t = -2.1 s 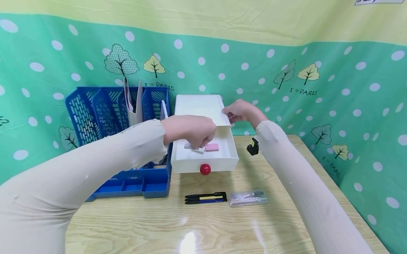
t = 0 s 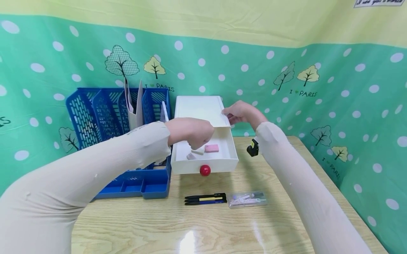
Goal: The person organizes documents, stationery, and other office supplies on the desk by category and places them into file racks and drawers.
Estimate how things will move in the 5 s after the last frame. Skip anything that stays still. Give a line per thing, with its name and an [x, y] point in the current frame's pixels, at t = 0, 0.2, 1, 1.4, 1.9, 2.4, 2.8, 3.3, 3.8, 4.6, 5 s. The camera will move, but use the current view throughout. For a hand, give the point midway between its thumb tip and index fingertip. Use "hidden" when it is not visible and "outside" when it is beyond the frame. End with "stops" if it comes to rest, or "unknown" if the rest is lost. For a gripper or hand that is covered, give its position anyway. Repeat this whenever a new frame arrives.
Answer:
white drawer with red knob: [205, 155] [205, 155] [205, 155] [205, 155] [205, 155] [205, 155] [202, 157] [203, 155] [202, 153] [203, 146] [202, 142]
left hand: [197, 149] [198, 148] [212, 149] [214, 153] [211, 165] [211, 173] [212, 176] [210, 176] [210, 173] [209, 164] [208, 159]

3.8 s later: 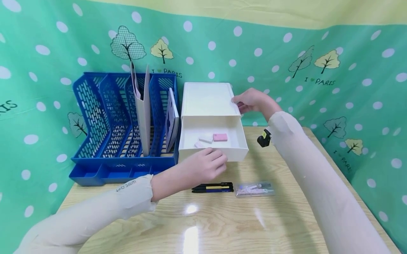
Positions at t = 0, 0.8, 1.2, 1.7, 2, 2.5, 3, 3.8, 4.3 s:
white drawer with red knob: [212, 145] [213, 137] [212, 132] [212, 128] [211, 126] stops
left hand: [219, 165] [218, 155] [216, 150] [215, 141] [214, 137] [213, 133] [213, 132] [213, 132] [216, 140]

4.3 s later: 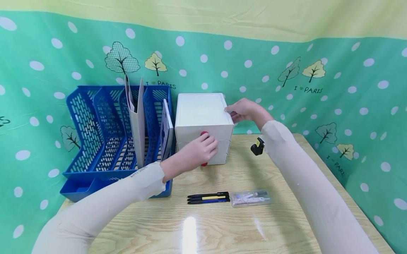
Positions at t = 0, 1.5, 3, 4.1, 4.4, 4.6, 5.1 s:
white drawer with red knob: [215, 157] [206, 153] [205, 160] [206, 166] stops
left hand: [210, 148] [204, 157] [206, 178] [208, 188] [208, 188] [209, 188] [216, 202]

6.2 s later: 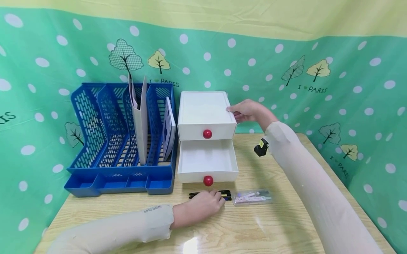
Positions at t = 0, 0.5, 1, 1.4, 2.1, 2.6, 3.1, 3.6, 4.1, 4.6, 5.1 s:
blue and black pen: [214, 199] [213, 204] [212, 207] [213, 208] [214, 180] [215, 155] [213, 148] [214, 151] stops
left hand: [215, 202] [216, 204] [213, 207] [216, 208] [217, 180] [213, 155] [210, 148] [214, 151] stops

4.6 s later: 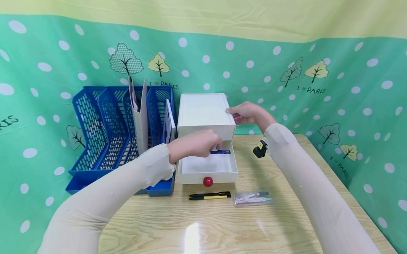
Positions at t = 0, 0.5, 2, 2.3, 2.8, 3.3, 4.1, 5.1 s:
blue and black pen: [211, 152] [211, 153] [204, 165] stops
left hand: [212, 152] [211, 154] [213, 155] [209, 155] [216, 157] [222, 163] [229, 196] [214, 205]

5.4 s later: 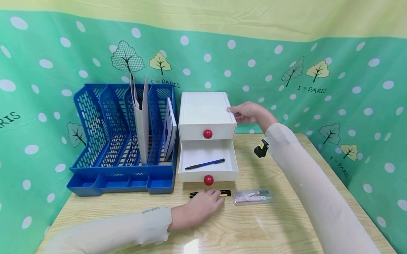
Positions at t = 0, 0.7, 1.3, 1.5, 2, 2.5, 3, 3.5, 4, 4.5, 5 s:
yellow and black pen: [223, 195] [213, 194] [214, 195] [213, 196] [215, 198] [214, 202] [213, 206] [215, 199] [219, 183] [218, 153] [217, 147]
left hand: [214, 203] [214, 203] [216, 203] [217, 202] [216, 203] [216, 205] [217, 209] [217, 201] [218, 178] [216, 152] [213, 148]

